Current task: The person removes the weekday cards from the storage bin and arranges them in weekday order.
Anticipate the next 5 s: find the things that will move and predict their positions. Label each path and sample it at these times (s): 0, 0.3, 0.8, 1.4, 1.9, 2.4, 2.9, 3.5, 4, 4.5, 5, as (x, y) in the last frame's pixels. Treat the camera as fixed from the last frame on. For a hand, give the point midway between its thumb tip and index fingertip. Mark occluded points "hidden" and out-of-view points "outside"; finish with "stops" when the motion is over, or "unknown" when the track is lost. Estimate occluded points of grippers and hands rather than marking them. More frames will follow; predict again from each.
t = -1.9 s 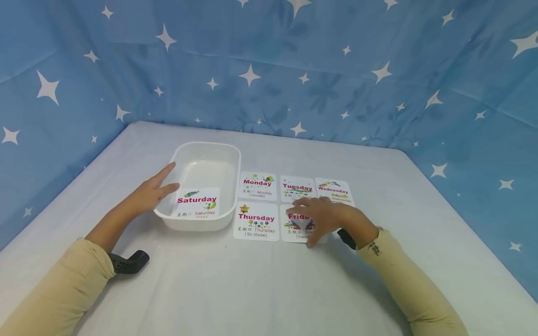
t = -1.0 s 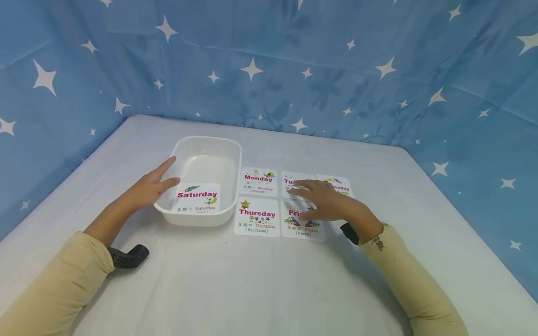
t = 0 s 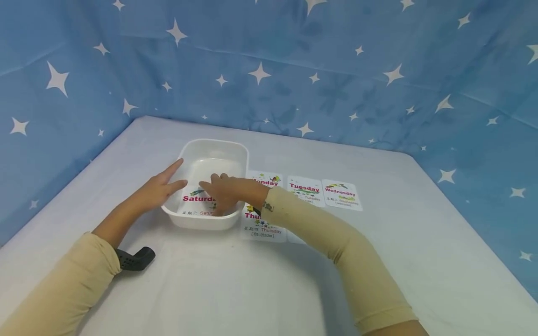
Saturday flashcard: (202, 202) (203, 198) (202, 198) (208, 189) (237, 162) (318, 181) (359, 226) (361, 229) (362, 229) (365, 230) (359, 230)
right hand: (208, 201) (207, 199) (206, 196) (213, 189) (244, 165) (322, 190) (360, 233) (359, 235) (359, 235) (359, 234) (352, 219)

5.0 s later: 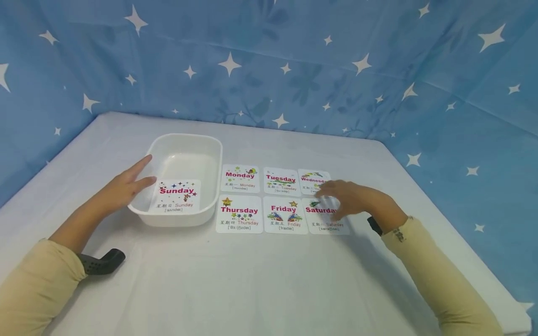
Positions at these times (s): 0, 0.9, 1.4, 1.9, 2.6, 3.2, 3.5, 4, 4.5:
Sunday flashcard: (177, 195) (177, 195) (177, 197) (175, 195) (182, 176) (229, 198) (255, 220) (270, 258) (277, 264)
right hand: (325, 207) (180, 197) (180, 197) (173, 195) (180, 181) (229, 201) (256, 227) (270, 262) (280, 274)

